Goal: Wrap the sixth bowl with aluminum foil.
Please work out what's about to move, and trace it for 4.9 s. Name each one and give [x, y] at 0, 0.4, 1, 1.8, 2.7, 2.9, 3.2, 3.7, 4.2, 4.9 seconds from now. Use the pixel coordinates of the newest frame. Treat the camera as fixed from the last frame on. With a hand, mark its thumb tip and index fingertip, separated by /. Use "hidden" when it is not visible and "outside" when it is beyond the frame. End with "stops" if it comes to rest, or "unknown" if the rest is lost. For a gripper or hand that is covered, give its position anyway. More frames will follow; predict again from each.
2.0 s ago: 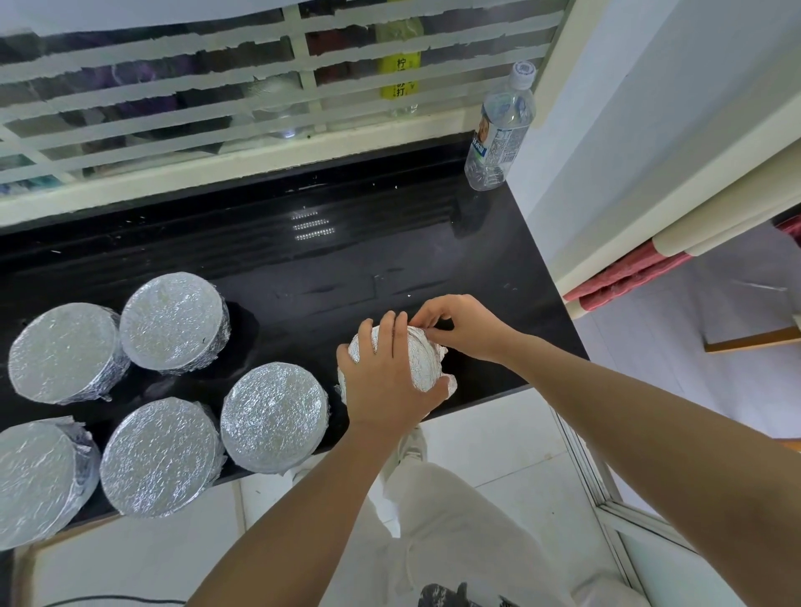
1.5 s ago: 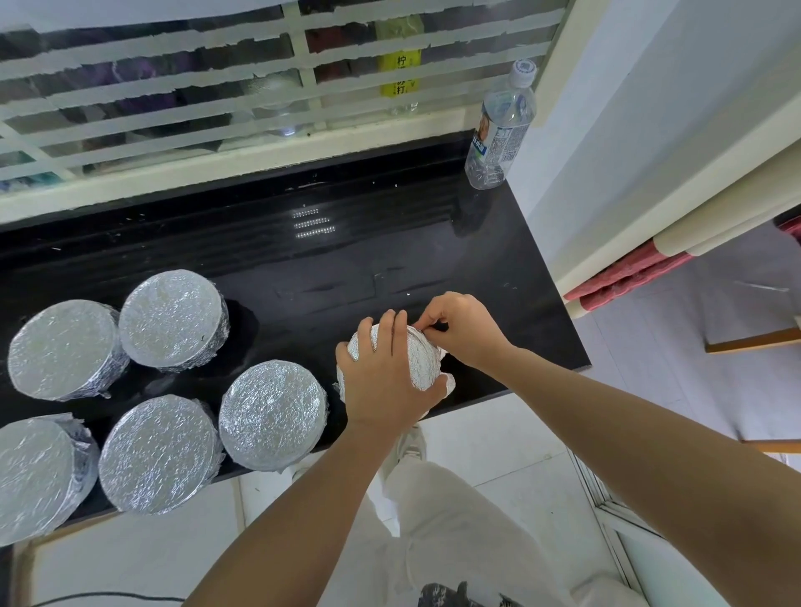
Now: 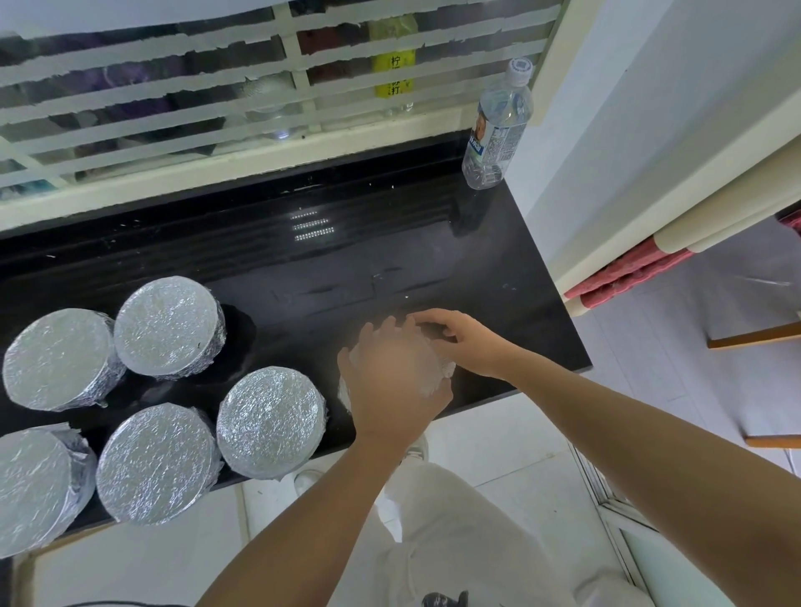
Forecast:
left hand: [443, 369]/[405, 324] [444, 370]/[405, 324] [444, 372]/[404, 326] [443, 377]/[407, 328] [444, 377]/[407, 330] [443, 378]/[406, 329] [443, 376]/[407, 328] [441, 367]/[388, 323] [442, 380]/[396, 331] [440, 378]/[396, 334]
right hand: [425, 339]/[406, 320] [422, 340]/[415, 326] [421, 336]/[411, 327] [440, 329]/[420, 321] [420, 337]/[422, 338] [420, 338]/[420, 339] [423, 338]/[417, 337] [420, 344]/[408, 333] [425, 322]/[405, 324] [428, 344]/[410, 338]

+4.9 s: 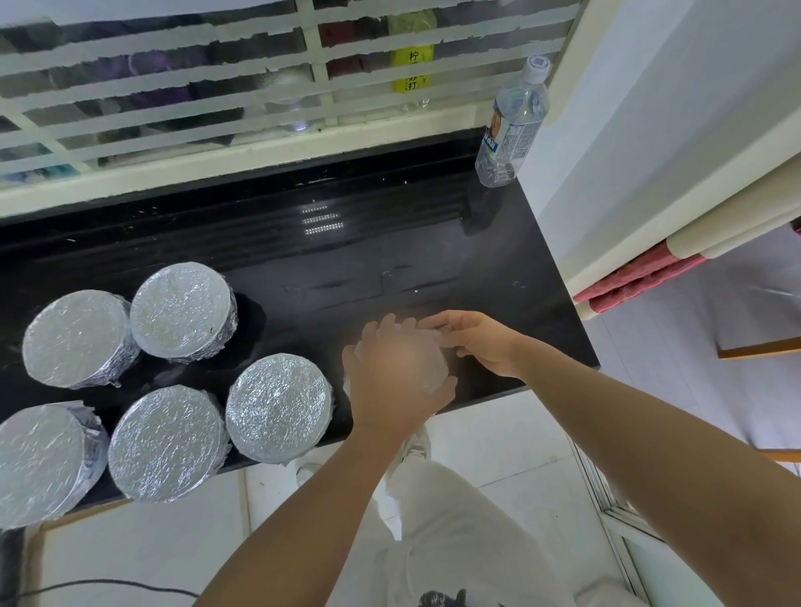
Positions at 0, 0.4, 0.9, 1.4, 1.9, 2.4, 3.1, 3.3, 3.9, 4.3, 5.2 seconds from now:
right hand: [436, 338]/[418, 331] [423, 335]/[412, 332] [422, 330]/[413, 329] [421, 332]/[418, 331] [425, 336]/[419, 332] [429, 346]/[420, 335] [434, 347]/[419, 340] [431, 353]/[424, 350] [435, 350]/[431, 353] [444, 376]/[429, 359] [445, 377]/[431, 371]

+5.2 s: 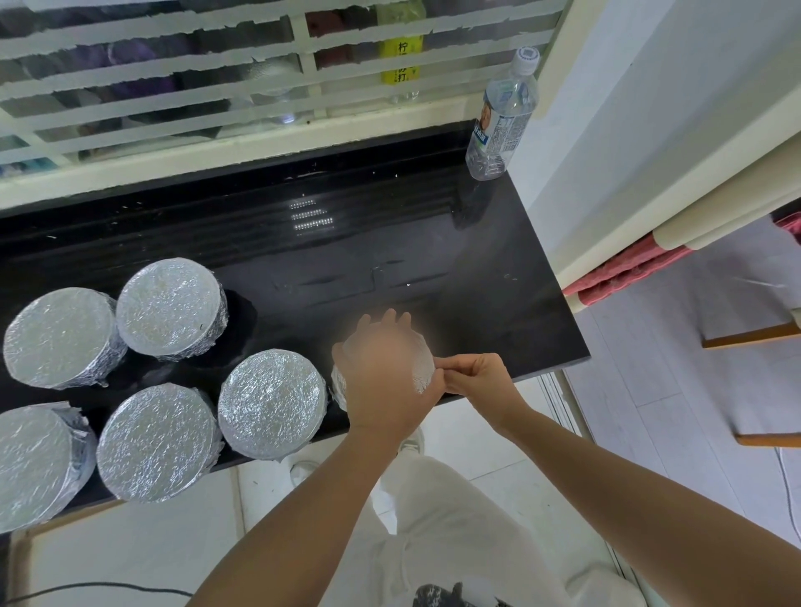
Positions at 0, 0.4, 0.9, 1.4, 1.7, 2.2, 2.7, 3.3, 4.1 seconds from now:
foil-covered bowl: [384, 368] [380, 354] [379, 359] [381, 359] [380, 362] [377, 359] [375, 349] [374, 348] [374, 341]
left hand: [437, 361]/[399, 322] [438, 349]/[382, 299] [388, 346]/[334, 323] [359, 353]/[319, 360] [370, 346]/[348, 370] [397, 356]/[361, 377] [346, 308]/[327, 287] [358, 313]/[342, 296] [381, 386]/[346, 293]
right hand: [439, 370]/[425, 364] [423, 342]/[417, 341] [420, 342]/[415, 340] [421, 344]/[418, 334] [422, 344]/[413, 334] [419, 332]/[405, 325] [421, 313]/[437, 312] [408, 333]/[403, 346] [406, 326]/[402, 341]

